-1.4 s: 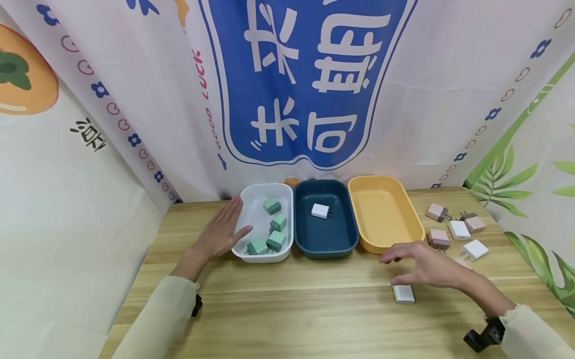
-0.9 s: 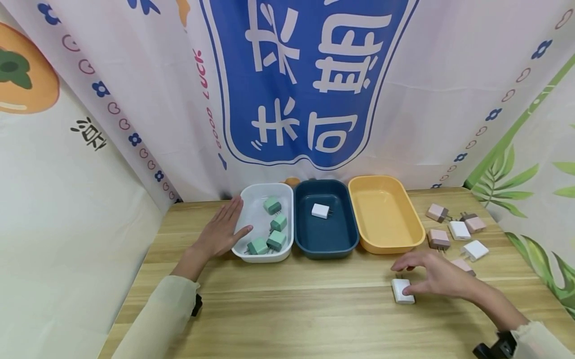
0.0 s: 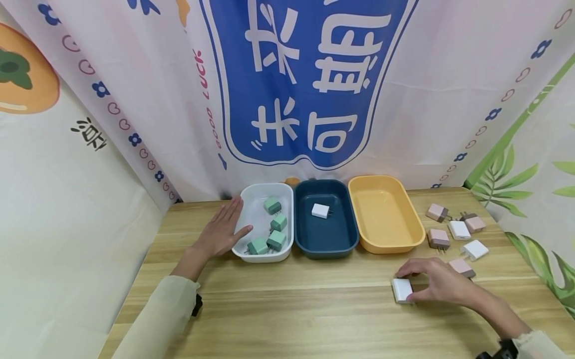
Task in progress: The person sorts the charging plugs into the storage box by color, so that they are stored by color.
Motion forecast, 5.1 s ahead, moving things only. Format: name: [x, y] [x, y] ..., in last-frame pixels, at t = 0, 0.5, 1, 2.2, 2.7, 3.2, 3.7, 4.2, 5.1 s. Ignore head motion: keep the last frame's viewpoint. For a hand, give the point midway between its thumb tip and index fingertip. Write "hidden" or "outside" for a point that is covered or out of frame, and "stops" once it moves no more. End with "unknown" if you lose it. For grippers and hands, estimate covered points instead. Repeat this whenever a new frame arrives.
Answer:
white charging plug: [402, 290] [402, 290] [400, 290] [381, 280] [373, 265] [362, 251] [350, 241] [338, 231] [324, 219]
right hand: [392, 289] [391, 292] [389, 292] [371, 281] [363, 266] [352, 252] [340, 242] [328, 232] [314, 219]

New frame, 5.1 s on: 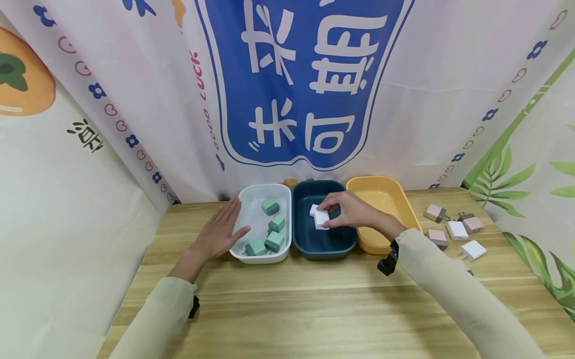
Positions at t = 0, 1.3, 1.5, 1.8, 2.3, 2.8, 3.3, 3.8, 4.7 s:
white charging plug: [322, 219] [309, 223] stops
right hand: [312, 219] [299, 221] [298, 222] [297, 220] [299, 218] [305, 220] [314, 220] [328, 221] [355, 224]

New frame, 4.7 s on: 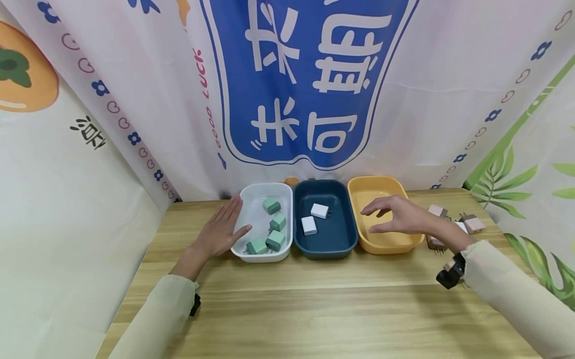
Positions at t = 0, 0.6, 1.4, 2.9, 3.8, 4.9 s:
right hand: [357, 223] [375, 224] [405, 225] [443, 239] [454, 251] [457, 256]

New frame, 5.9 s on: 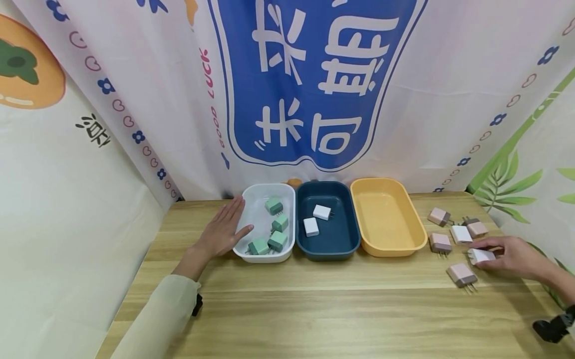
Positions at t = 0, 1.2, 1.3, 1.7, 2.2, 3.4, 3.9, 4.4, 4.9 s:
white charging plug: [481, 256] [462, 237] [459, 235] [445, 230] [429, 224] [397, 220] [386, 219] [372, 217] [359, 218]
right hand: [462, 256] [446, 238] [442, 237] [428, 230] [413, 226] [382, 222] [370, 221] [357, 220] [345, 220]

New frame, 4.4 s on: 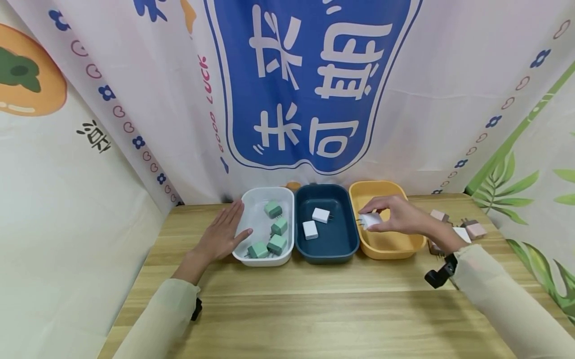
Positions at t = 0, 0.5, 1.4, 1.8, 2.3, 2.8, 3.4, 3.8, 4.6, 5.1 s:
white charging plug: [370, 219] [357, 220] [339, 222] [335, 222] [331, 223] [328, 226] stops
right hand: [355, 222] [343, 222] [324, 223] [320, 222] [316, 223] [314, 226] [314, 222] [315, 221] [326, 219] [338, 218]

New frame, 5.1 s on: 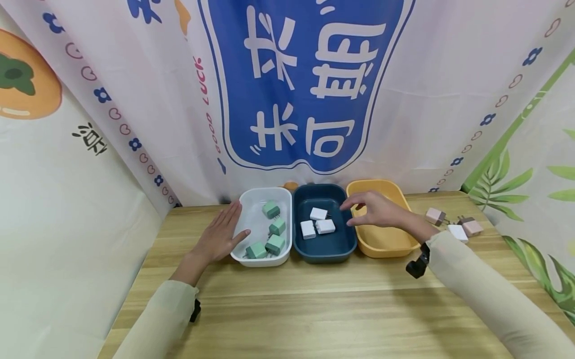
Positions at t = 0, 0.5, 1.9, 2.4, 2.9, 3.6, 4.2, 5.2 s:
right hand: [336, 218] [355, 217] [417, 221] [431, 225] [438, 230] [442, 233] [443, 239] [446, 242]

